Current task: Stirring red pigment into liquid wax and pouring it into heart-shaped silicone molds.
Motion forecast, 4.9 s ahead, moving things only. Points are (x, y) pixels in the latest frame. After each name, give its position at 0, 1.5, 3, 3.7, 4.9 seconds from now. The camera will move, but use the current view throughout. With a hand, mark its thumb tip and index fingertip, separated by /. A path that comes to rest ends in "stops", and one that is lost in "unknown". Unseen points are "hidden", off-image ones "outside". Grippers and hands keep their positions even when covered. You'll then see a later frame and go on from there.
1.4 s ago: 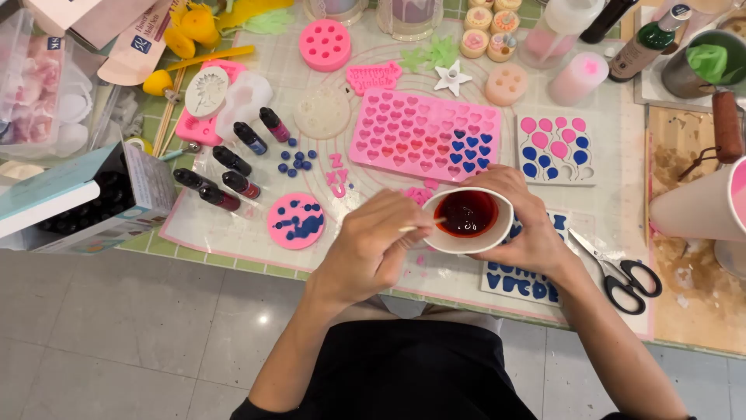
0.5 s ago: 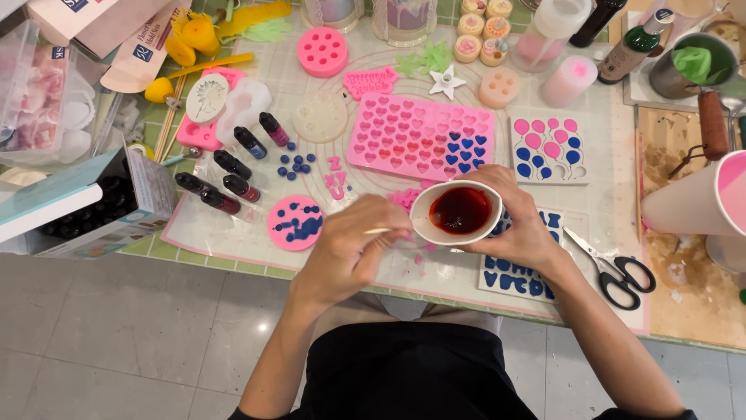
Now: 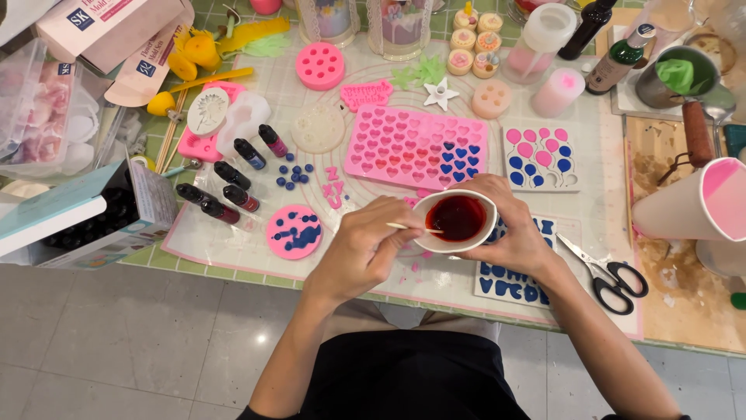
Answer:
white paper cup of red wax: (455, 220) (490, 202) (496, 212) (476, 206) (429, 137)
wooden stirring stick: (408, 228) (479, 191) (529, 157) (579, 179) (582, 133)
left hand: (413, 234)/(418, 227) (486, 204)/(487, 197) (485, 258)/(493, 181) (465, 243)/(472, 174) (436, 177)/(426, 110)
right hand: (453, 251)/(455, 195) (463, 231)/(486, 175) (513, 187)/(504, 160) (549, 187)/(541, 185) (593, 134)/(572, 128)

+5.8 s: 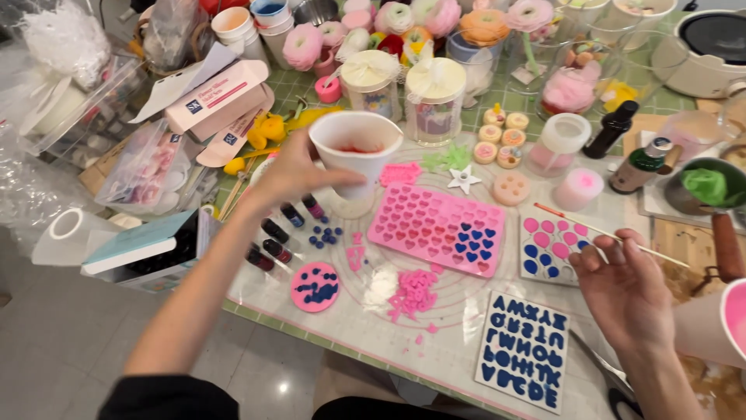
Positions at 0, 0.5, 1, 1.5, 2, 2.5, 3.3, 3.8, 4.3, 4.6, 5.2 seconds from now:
white paper cup of red wax: (354, 148) (329, 117) (333, 127) (335, 133) (337, 134) (338, 134) (338, 136) (332, 137) (333, 137) (331, 136) (322, 130)
wooden stirring stick: (612, 236) (627, 238) (630, 256) (629, 260) (627, 264) (625, 267) stops
left hand: (358, 182)/(356, 127) (326, 146)/(331, 109) (328, 152)/(333, 122) (329, 152)/(337, 126) (329, 151)/(339, 127) (330, 152)/(340, 129) (331, 153)/(340, 127) (326, 156)/(333, 130) (324, 155)/(332, 130) (325, 156)/(333, 130) (317, 150)/(322, 124)
right hand: (634, 245)/(625, 242) (650, 252)/(638, 250) (668, 281)/(655, 277) (666, 289)/(654, 285) (663, 291)/(651, 285) (661, 293)/(650, 290) (662, 295)/(649, 290) (661, 295)/(648, 290) (659, 294)/(648, 290) (658, 292)/(647, 291) (656, 288)/(643, 289)

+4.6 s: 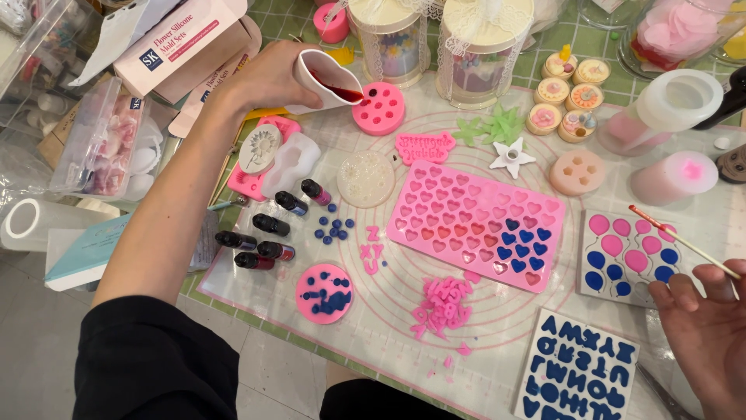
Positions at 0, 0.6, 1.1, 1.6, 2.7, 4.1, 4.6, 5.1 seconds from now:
white paper cup of red wax: (324, 81) (310, 73) (320, 82) (323, 82) (323, 79) (330, 90) (328, 88) (331, 80)
wooden stirring stick: (699, 252) (695, 250) (697, 249) (698, 250) (686, 245) (679, 238) stops
left hand: (317, 109)/(326, 71) (306, 102)/(311, 64) (313, 109)/(321, 68) (316, 110)/(323, 72) (315, 109)/(324, 69) (319, 117)/(328, 83) (318, 116)/(326, 82) (322, 108)/(332, 73)
right hand: (743, 286)/(728, 284) (741, 281)/(724, 282) (743, 284)/(727, 284) (742, 282)/(726, 281) (734, 277)/(715, 276) (727, 271)/(711, 270) stops

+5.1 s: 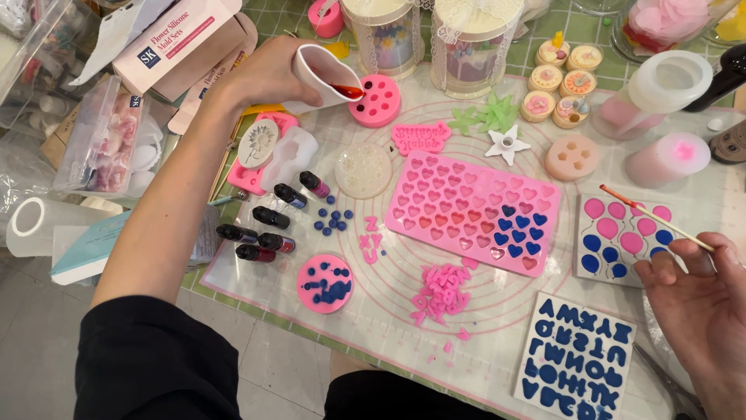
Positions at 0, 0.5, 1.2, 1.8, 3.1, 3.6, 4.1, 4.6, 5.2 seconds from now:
white paper cup of red wax: (324, 77) (334, 74) (334, 75) (337, 64) (340, 64) (333, 61) (344, 66) stops
left hand: (316, 106)/(325, 70) (325, 102)/(335, 65) (326, 102)/(337, 65) (331, 95)/(336, 55) (334, 93)/(340, 53) (328, 92)/(329, 54) (335, 96)/(345, 56) stops

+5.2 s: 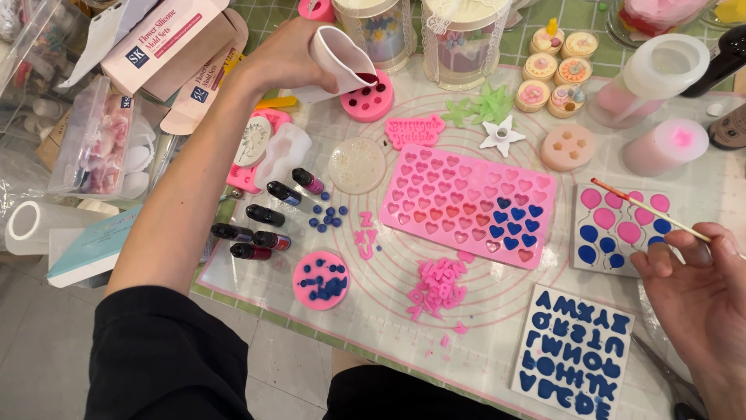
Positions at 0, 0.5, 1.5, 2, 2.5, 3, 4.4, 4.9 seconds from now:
white paper cup of red wax: (340, 61) (330, 66) (338, 74) (331, 70) (324, 77) (325, 79) (300, 55) (428, 139)
wooden stirring stick: (668, 218) (667, 218) (666, 219) (667, 218) (668, 217) (667, 217) (681, 217) (706, 214)
left hand: (332, 92)/(340, 52) (323, 97)/(329, 58) (328, 103)/(339, 67) (325, 100)/(332, 62) (316, 107)/(324, 67) (316, 108)/(327, 71) (310, 77)/(303, 28) (427, 189)/(419, 94)
right hand: (722, 247)/(704, 249) (718, 246)/(701, 247) (718, 248)/(701, 248) (720, 246)/(702, 248) (719, 245)/(703, 246) (718, 243)/(702, 246) (718, 240)/(700, 236) (732, 233)/(714, 217)

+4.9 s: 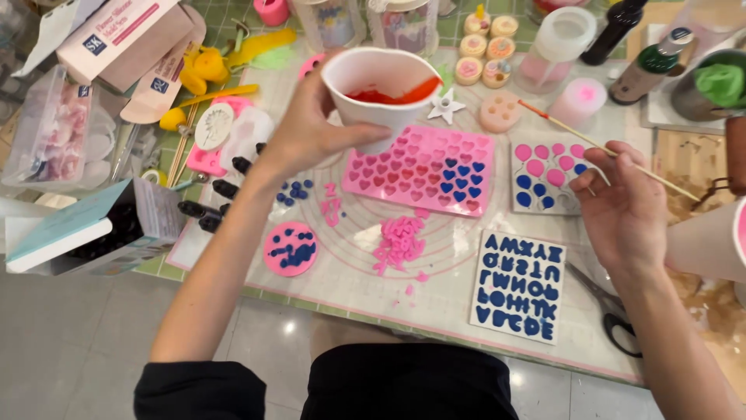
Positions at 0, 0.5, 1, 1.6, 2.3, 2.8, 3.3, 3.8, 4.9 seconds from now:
white paper cup of red wax: (380, 93) (467, 77) (483, 75) (486, 72) (486, 73) (487, 73) (490, 72) (492, 71) (482, 79)
wooden stirring stick: (608, 150) (629, 160) stops
left hand: (382, 137)/(369, 56) (459, 110)/(470, 60) (470, 103)/(489, 59) (477, 101)/(495, 53) (477, 102)/(496, 53) (476, 99)/(501, 53) (473, 98)/(498, 56) (477, 98)/(501, 54) (467, 106)/(490, 64)
right hand: (628, 162)/(614, 152) (640, 165)/(625, 150) (644, 166)/(626, 149) stops

